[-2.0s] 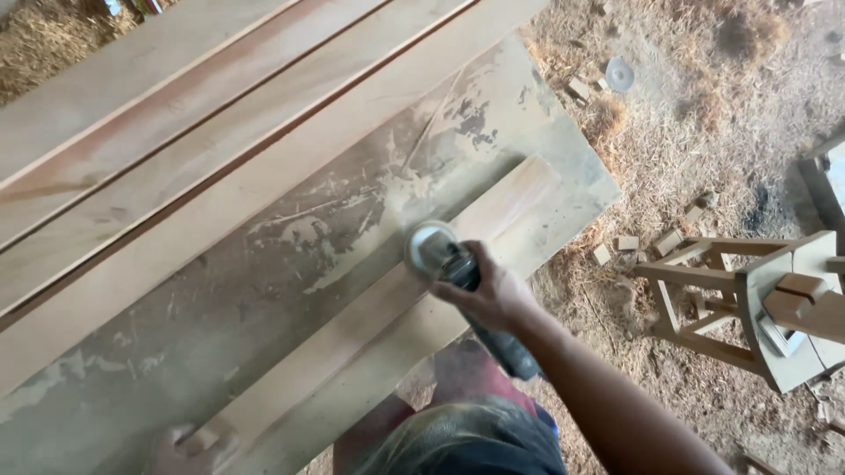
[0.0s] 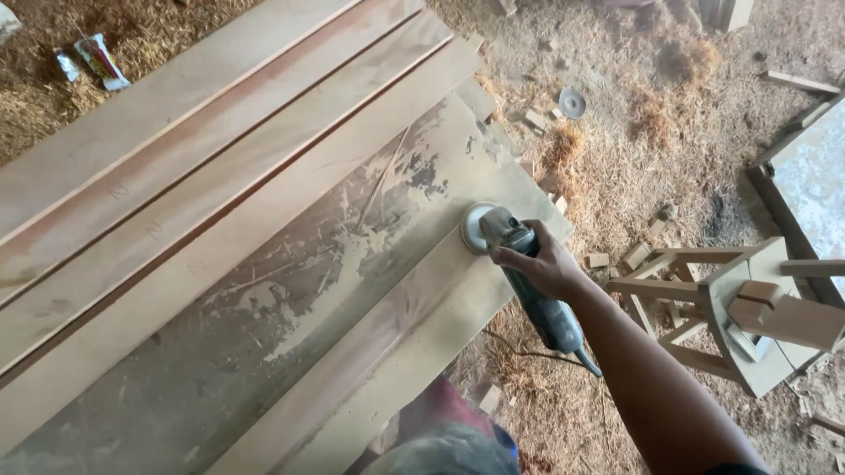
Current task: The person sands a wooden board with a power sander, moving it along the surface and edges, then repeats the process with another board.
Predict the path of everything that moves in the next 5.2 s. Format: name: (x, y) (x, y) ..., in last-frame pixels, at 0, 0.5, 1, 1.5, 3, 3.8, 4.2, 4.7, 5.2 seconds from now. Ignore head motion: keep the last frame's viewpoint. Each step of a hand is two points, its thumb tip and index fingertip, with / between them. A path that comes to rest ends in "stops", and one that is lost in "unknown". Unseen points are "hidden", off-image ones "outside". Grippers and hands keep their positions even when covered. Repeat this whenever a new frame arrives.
handheld power disc sander: (528, 277) (512, 295) (495, 314) (340, 448) (332, 462) outside outside outside outside
right hand: (497, 256)/(518, 229) (478, 286)/(493, 253) (457, 302)/(482, 263) (295, 470)/(327, 391) (288, 468)/(327, 398) outside/(266, 436) outside outside outside

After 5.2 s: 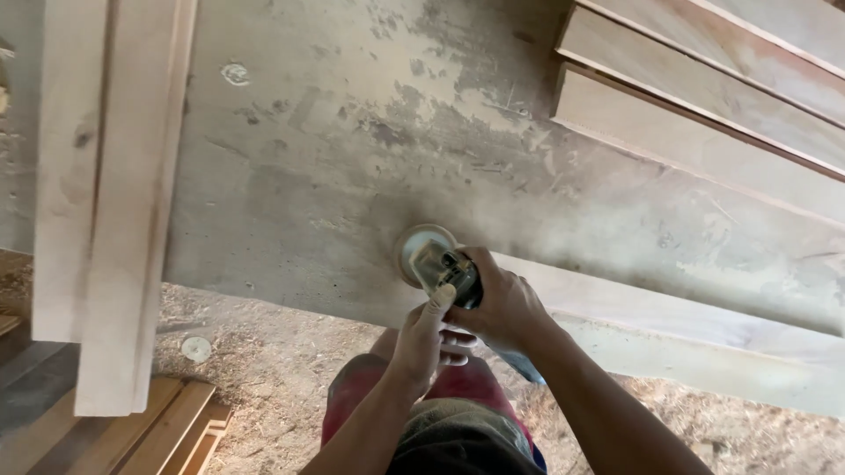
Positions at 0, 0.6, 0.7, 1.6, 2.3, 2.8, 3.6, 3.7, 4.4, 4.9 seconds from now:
handheld power disc sander: (465, 293) (529, 323) (541, 331) (500, 321) (484, 308) (521, 319) (564, 329) (570, 331) (653, 378) (579, 370)
long pale wooden board: (621, 309) (621, 309) (621, 309) (621, 309) (621, 309) (621, 309) (621, 309) (621, 309) (604, 309) (602, 327)
left hand: (445, 288)/(466, 316) (509, 309)/(519, 331) (521, 312)/(521, 335) (476, 306)/(489, 334) (461, 301)/(477, 330) (504, 314)/(514, 339) (553, 321)/(548, 349) (562, 323)/(554, 351) (415, 305)/(421, 242) (409, 318)/(417, 259)
right hand: (439, 311)/(462, 254) (502, 334)/(525, 284) (513, 335)/(537, 289) (474, 334)/(495, 282) (459, 324)/(479, 271) (496, 337)/(517, 284) (546, 344)/(561, 292) (553, 346)/(569, 294) (646, 369)/(664, 341) (572, 351)/(598, 327)

